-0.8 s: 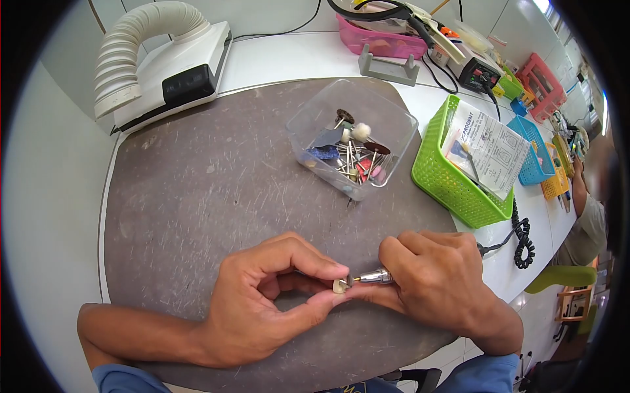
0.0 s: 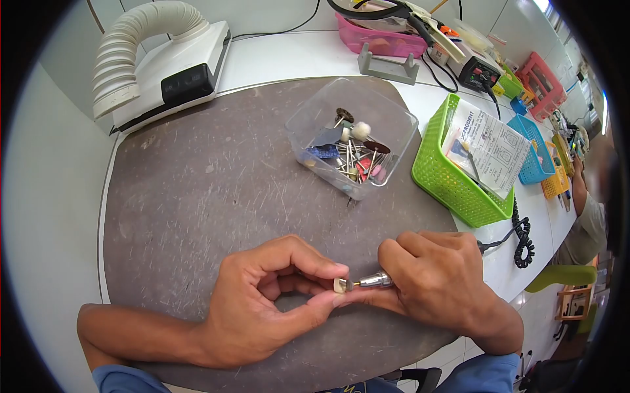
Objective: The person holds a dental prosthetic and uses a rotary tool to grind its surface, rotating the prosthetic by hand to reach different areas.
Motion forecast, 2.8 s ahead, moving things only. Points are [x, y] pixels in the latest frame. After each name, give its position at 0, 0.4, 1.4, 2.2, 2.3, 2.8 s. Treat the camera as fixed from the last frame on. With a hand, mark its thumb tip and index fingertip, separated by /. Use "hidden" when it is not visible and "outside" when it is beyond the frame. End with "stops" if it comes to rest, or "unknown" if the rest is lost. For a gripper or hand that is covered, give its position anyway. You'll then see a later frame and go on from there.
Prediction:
silver rotary handpiece: [382, 280] [381, 281] [383, 281] [396, 267] [396, 268] [384, 272]
left hand: [338, 302]/[338, 274] [338, 302]/[337, 276] [333, 292]/[339, 263] [338, 298]/[347, 254] [335, 297]/[343, 252] [337, 303]/[344, 261]

